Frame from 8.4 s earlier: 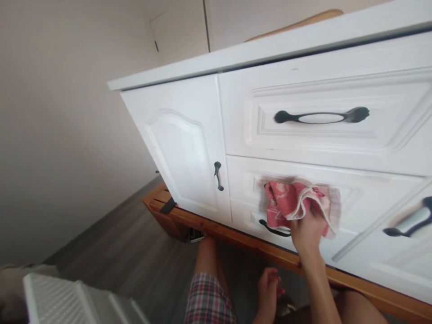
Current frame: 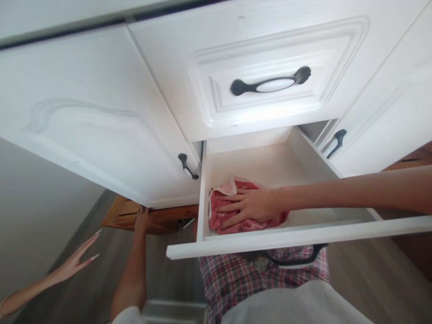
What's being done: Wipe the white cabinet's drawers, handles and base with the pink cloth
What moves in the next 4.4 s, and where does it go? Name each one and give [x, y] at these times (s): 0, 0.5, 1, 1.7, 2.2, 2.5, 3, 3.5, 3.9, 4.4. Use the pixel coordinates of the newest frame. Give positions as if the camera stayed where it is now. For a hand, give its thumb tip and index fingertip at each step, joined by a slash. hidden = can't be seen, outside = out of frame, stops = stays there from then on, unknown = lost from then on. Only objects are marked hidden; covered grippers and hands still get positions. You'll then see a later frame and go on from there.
pink patterned cloth: [242, 207] [240, 208] [242, 208] [241, 207] [239, 151] [247, 216] [211, 210] [217, 163] [217, 149] [270, 145]
right hand: [244, 221]/[221, 228] [245, 223]/[222, 227] [242, 225]/[221, 228] [235, 219]/[220, 223] [240, 135]/[246, 144] [218, 198]/[227, 203] [216, 232]/[211, 229] [220, 171]/[216, 178] [231, 151]/[221, 157] [286, 149]/[270, 153]

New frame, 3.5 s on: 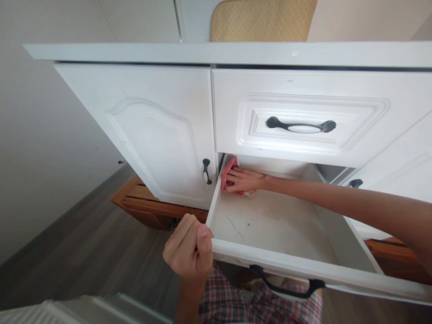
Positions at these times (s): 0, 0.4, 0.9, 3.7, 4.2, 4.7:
pink patterned cloth: [232, 176] [234, 163] [284, 173] hidden [384, 285] [360, 196]
white drawer with black handle: [283, 229] [286, 228] [283, 228] [280, 201] [273, 184] [273, 182]
left hand: [202, 225]/[211, 243] [200, 225]/[210, 241] [202, 225]/[211, 241] [217, 168]/[213, 146] [228, 152]/[221, 135] [216, 196]/[210, 186]
right hand: [233, 183]/[227, 189] [247, 169]/[236, 171] [298, 181]/[282, 181] unknown

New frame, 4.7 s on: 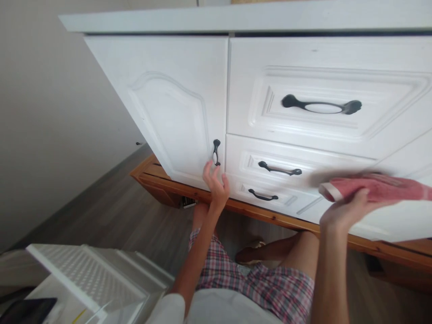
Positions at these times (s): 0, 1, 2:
pink patterned cloth: [375, 189] [236, 165] [315, 185]
left hand: [223, 176]/[218, 167] [206, 216]/[199, 211] [206, 216]/[199, 211]
right hand: [365, 186]/[388, 178] [230, 174]/[223, 162] [291, 187]/[305, 177]

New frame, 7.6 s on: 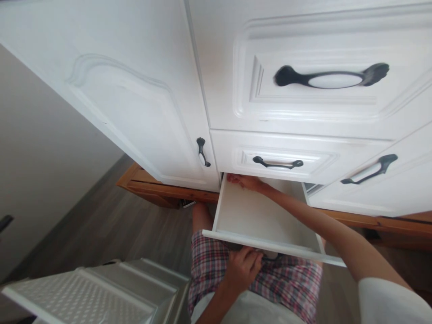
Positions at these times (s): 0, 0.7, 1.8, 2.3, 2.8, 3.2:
pink patterned cloth: [234, 179] [236, 227] hidden [296, 239] [280, 242] [232, 235]
right hand: [231, 178]/[230, 179] [240, 238]/[234, 232] unknown

